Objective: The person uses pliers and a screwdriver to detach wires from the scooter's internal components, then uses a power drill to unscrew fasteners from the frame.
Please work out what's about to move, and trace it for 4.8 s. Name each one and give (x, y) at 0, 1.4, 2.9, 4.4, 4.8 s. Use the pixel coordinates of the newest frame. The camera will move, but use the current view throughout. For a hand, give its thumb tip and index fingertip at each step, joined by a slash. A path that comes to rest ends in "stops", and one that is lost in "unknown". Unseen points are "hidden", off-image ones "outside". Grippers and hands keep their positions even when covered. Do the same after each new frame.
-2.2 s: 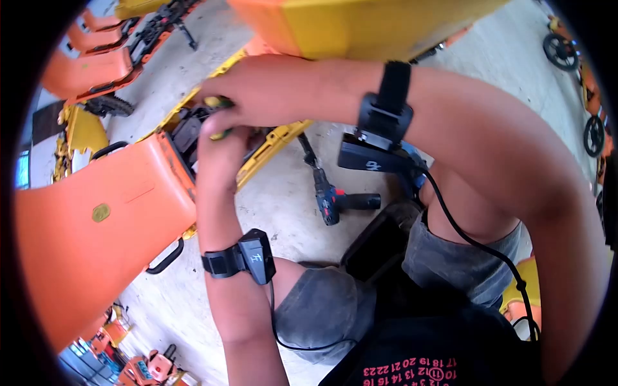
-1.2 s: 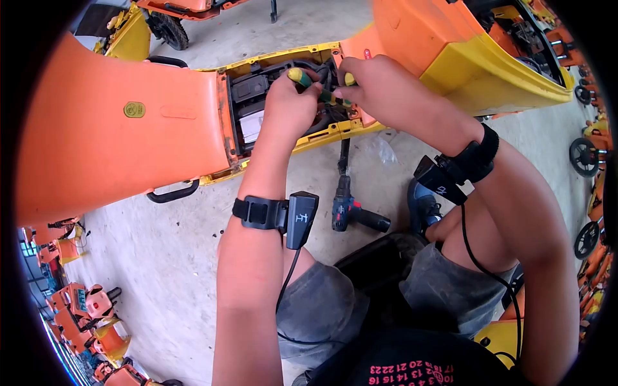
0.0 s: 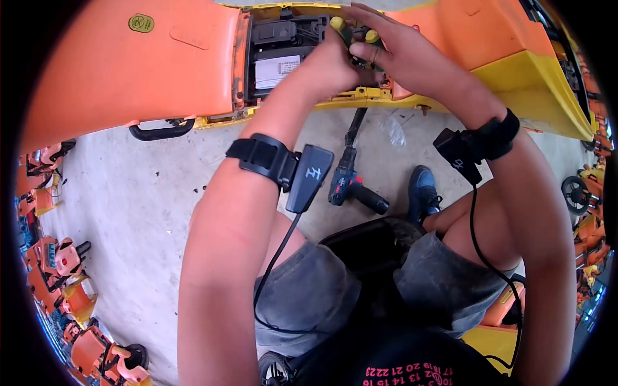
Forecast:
green and yellow handled cutting pliers: (355, 46) (369, 29) (373, 53) (403, 113) (395, 116)
left hand: (378, 64)/(371, 38) (396, 53)/(373, 32) (393, 68)/(382, 45) (400, 101)/(409, 114) (393, 104)/(396, 113)
right hand: (351, 42)/(346, 17) (347, 29)/(346, 37) (348, 54)/(344, 58) (404, 142)/(422, 131) (399, 131)/(420, 126)

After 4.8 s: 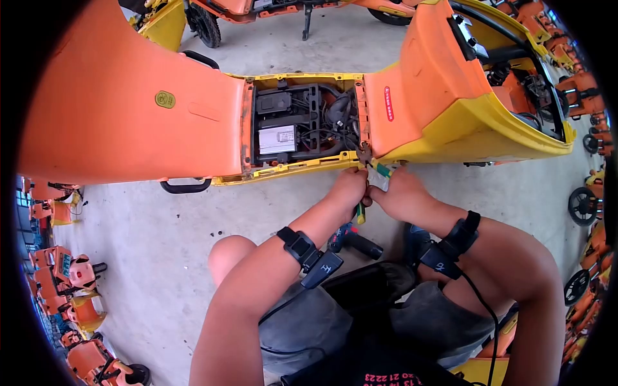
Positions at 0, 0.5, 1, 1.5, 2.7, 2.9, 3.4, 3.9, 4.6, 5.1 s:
green and yellow handled cutting pliers: (369, 176) (361, 178) (360, 180) (371, 180) (394, 188) (390, 190) (378, 179) (371, 180) (369, 180) (393, 177)
left hand: (367, 165)/(369, 173) (359, 171)/(363, 177) (369, 160)/(372, 177) (387, 165)/(390, 176) (404, 170)/(402, 186) (402, 169)/(395, 185) (387, 157)/(382, 177) (383, 162)/(372, 181) (380, 161)/(381, 175) (394, 156)/(407, 170)
right hand: (371, 189)/(393, 181) (353, 197)/(377, 193) (340, 214)/(362, 190) (366, 215)/(388, 180) (387, 231)/(403, 195) (380, 223)/(400, 198) (365, 208)/(387, 187) (355, 208)/(383, 187) (354, 208)/(375, 188) (396, 205)/(400, 187)

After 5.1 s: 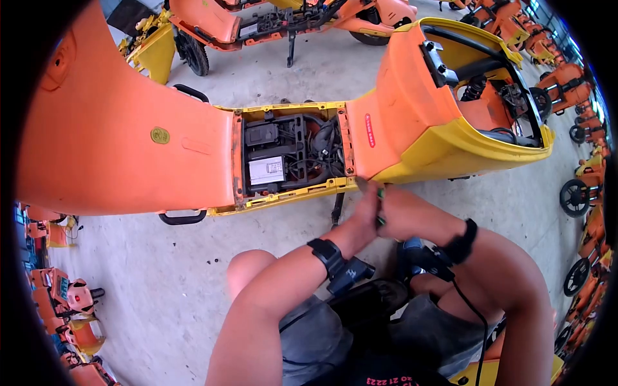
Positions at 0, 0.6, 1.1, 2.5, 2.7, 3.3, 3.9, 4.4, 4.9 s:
green and yellow handled cutting pliers: (377, 201) (369, 209) (361, 200) (357, 205) (360, 204) (376, 201) (372, 206) (363, 205) (361, 204)
left hand: (377, 180)/(390, 193) (375, 182)/(378, 199) (366, 177)/(367, 193) (365, 184)/(371, 195) (367, 184)/(373, 196) (379, 178)/(392, 188) (377, 182)/(375, 200) (370, 185)/(371, 200) (365, 180)/(371, 195)
right hand: (380, 227)/(383, 210) (369, 231)/(389, 210) (356, 222)/(376, 201) (357, 238)/(366, 223) (358, 238)/(369, 218) (383, 234)/(386, 211) (363, 238)/(382, 217) (357, 235)/(372, 211) (357, 233)/(372, 209)

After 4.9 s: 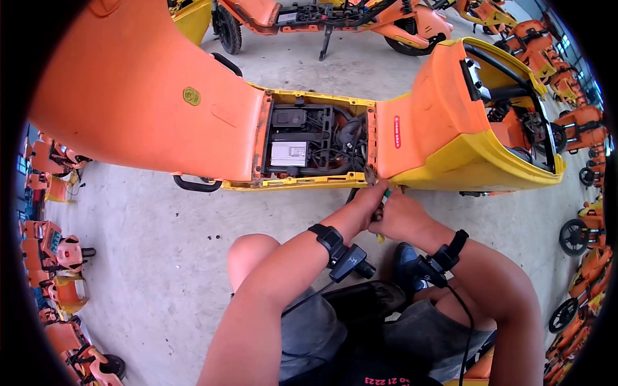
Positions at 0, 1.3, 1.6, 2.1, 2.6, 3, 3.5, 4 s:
green and yellow handled cutting pliers: (380, 200) (390, 199) (379, 197) (376, 200) (368, 196) (376, 199) (407, 222) (384, 195)
left hand: (386, 178)/(389, 193) (395, 180)/(395, 198) (387, 176)/(382, 195) (385, 181)/(381, 199) (383, 181)/(389, 200) (386, 180)/(397, 196) (409, 201)/(413, 217) (387, 168)/(388, 186)
right hand: (373, 226)/(389, 207) (381, 225)/(398, 206) (368, 221)/(389, 206) (365, 220)/(381, 207) (358, 224)/(377, 205) (374, 229)/(384, 207) (402, 246)/(414, 229) (376, 213)/(397, 204)

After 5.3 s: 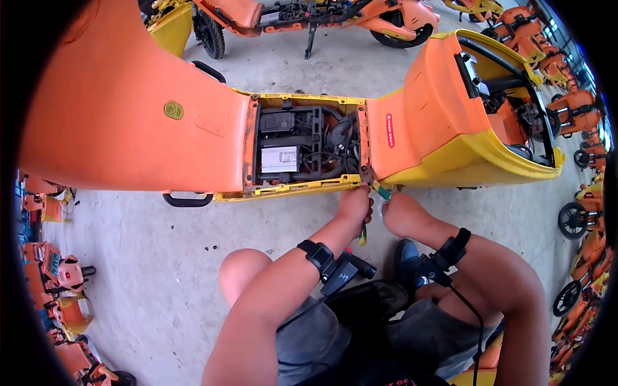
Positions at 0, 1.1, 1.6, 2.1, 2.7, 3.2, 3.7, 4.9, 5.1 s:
right hand: (388, 211)/(391, 217) (381, 187)/(384, 201) (382, 184)/(385, 194) (375, 186)/(380, 198) (389, 174)/(391, 189) (386, 179)/(386, 194) (385, 177)/(385, 188) (389, 176)/(392, 194) (387, 174)/(390, 189)

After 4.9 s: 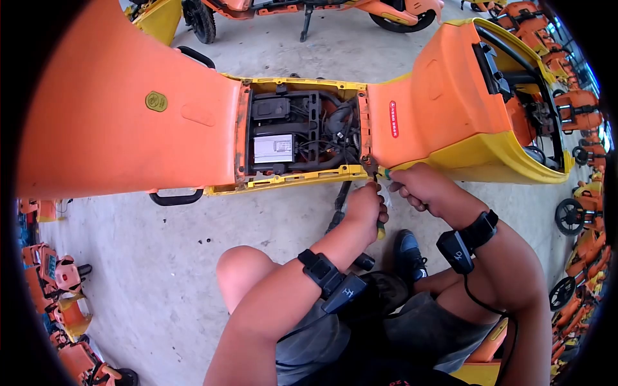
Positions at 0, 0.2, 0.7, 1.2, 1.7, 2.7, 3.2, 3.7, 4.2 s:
green and yellow handled cutting pliers: (380, 180) (377, 178) (375, 181) (368, 175) (381, 179) (380, 177) (373, 146) (411, 149) (387, 152)
left hand: (372, 179)/(380, 185) (370, 177)/(378, 183) (371, 177)/(373, 181) (360, 172)/(368, 179) (373, 173)/(380, 177) (383, 192)/(371, 170) (361, 168)/(358, 161) (423, 152)/(425, 139) (388, 161)/(400, 133)
right hand: (393, 170)/(396, 189) (391, 168)/(393, 184) (385, 171)/(384, 185) (385, 158)/(389, 162) (393, 167)/(395, 169) (385, 158)/(387, 167) (402, 163)/(396, 159) (416, 154)/(409, 149) (409, 143)/(405, 138)

